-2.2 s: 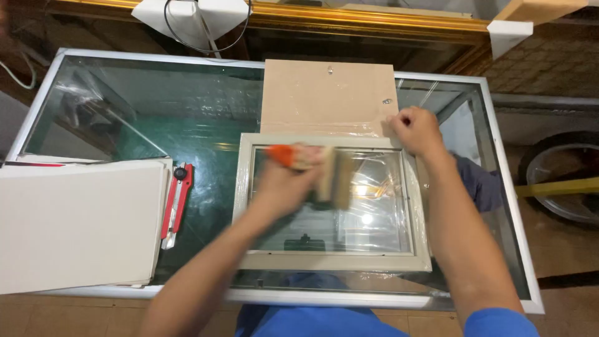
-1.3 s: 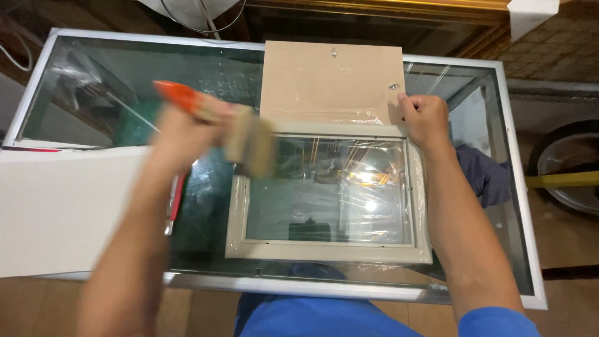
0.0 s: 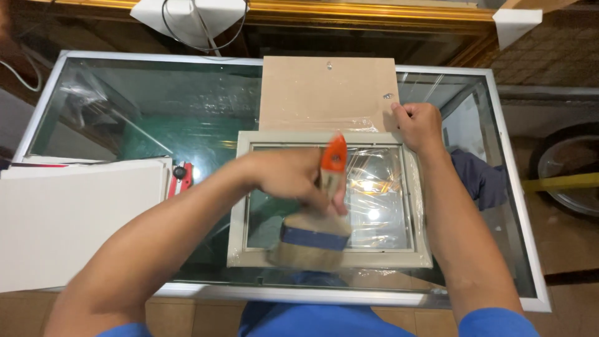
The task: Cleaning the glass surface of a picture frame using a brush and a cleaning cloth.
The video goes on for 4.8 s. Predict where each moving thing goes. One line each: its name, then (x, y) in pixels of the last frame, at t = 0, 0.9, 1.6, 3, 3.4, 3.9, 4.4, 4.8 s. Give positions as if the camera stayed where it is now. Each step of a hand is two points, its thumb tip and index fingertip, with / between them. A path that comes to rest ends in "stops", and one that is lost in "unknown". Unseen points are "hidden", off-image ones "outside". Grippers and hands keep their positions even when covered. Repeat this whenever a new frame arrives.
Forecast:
paintbrush with orange-tipped handle: (323, 215) (366, 135) (387, 188) (449, 98) stops
dark navy cleaning cloth: (480, 178) (480, 178) (480, 178) (480, 178) (459, 181) (322, 164) (371, 175) (280, 167)
left hand: (325, 218)/(339, 204) (369, 139)/(374, 131) (390, 178)/(375, 176) (252, 128)/(250, 132) (250, 126)/(247, 131) (255, 129)/(248, 133) (262, 132)/(254, 135) (264, 133)/(255, 136)
right hand: (397, 107)/(401, 127) (396, 108)/(413, 132) (399, 102)/(417, 128) (446, 136)/(480, 116) (462, 188)/(477, 166) (324, 174)/(332, 157) (373, 179)/(377, 165) (282, 179)/(283, 159)

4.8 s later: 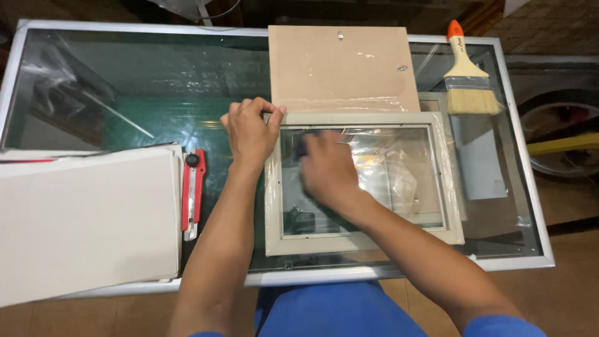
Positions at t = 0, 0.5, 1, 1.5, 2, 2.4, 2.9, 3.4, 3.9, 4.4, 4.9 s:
dark navy cleaning cloth: (307, 148) (325, 215) (298, 165) (386, 148) (297, 183) (351, 156) (416, 146) (405, 197) (371, 212) (294, 196) (373, 152)
right hand: (305, 160)/(306, 139) (330, 228)/(319, 217) (296, 184)/(297, 163) (386, 153)/(395, 140) (296, 203)/(286, 177) (352, 168)/(351, 149) (423, 144)/(423, 134) (407, 214)/(402, 207) (377, 225)/(373, 205) (298, 215)/(298, 176) (367, 166)/(376, 144)

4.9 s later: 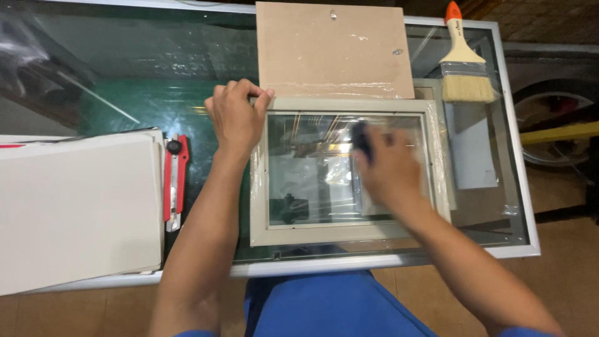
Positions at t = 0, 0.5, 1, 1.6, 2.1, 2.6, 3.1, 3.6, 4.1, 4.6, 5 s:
dark navy cleaning cloth: (363, 140) (283, 186) (293, 132) (427, 185) (332, 151) (405, 144) (309, 136) (276, 127) (417, 173) (340, 179) (296, 157)
right hand: (357, 155)/(367, 132) (294, 199)/(283, 189) (299, 135)/(289, 126) (441, 189)/(441, 188) (312, 148)/(329, 142) (398, 161)/(418, 127) (311, 150)/(312, 119) (290, 141)/(281, 115) (415, 181)/(427, 160) (340, 195)/(349, 172) (297, 171)/(305, 154)

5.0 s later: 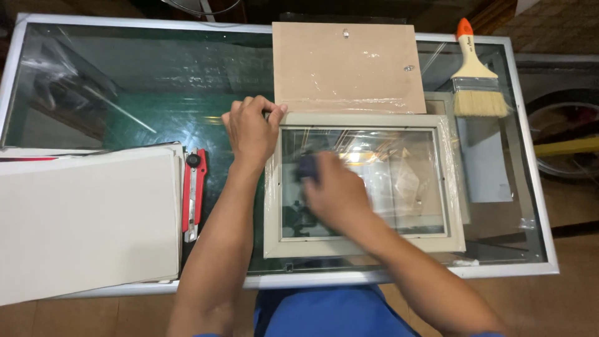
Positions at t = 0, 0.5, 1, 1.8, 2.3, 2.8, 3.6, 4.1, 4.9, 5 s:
dark navy cleaning cloth: (309, 168) (393, 151) (403, 139) (420, 145) (314, 149) (283, 157) (300, 169) (279, 178) (330, 192) (408, 192)
right hand: (309, 183)/(318, 166) (403, 169)/(389, 137) (389, 157)/(389, 148) (420, 165)/(427, 135) (321, 164)/(319, 135) (299, 176)/(292, 145) (307, 188)/(305, 155) (290, 199)/(286, 169) (335, 210)/(334, 180) (404, 208)/(411, 181)

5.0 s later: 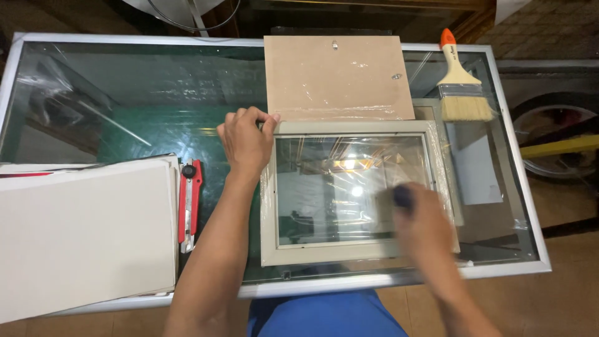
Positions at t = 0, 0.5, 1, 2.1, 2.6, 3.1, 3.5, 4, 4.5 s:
dark navy cleaning cloth: (402, 198) (292, 218) (348, 196) (396, 139) (418, 156) (335, 218) (380, 222) (288, 214) (414, 195)
left hand: (277, 120)/(268, 124) (277, 118)/(268, 124) (277, 117)/(268, 123) (282, 117)/(271, 122) (293, 128)/(274, 123) stops
right hand: (400, 214)/(406, 187) (302, 234)/(295, 199) (346, 211)/(349, 184) (393, 149)/(402, 135) (422, 171)/(422, 149) (353, 219)/(325, 213) (406, 231)/(366, 211) (311, 213)/(279, 206) (418, 200)/(398, 185)

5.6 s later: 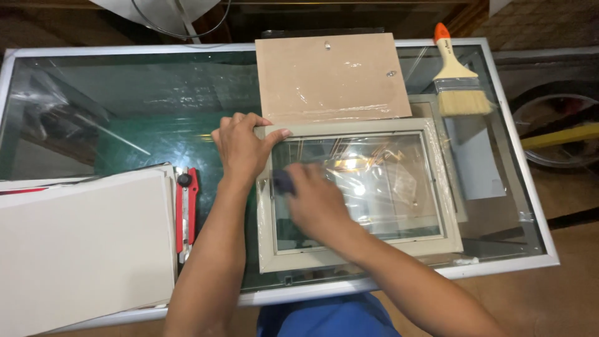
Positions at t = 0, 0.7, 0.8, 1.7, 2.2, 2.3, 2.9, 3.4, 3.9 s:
dark navy cleaning cloth: (285, 182) (298, 184) (338, 170) (418, 150) (294, 164) (349, 161) (285, 170) (300, 170) (409, 162)
left hand: (288, 136)/(267, 129) (285, 136)/(266, 130) (286, 136)/(266, 129) (272, 129)/(266, 130) stops
right hand: (291, 197)/(289, 172) (279, 204)/(289, 183) (324, 187)/(324, 176) (407, 159)/(416, 145) (294, 184)/(290, 164) (346, 171)/(351, 153) (295, 188)/(283, 161) (303, 177)/(298, 166) (406, 183)/(408, 156)

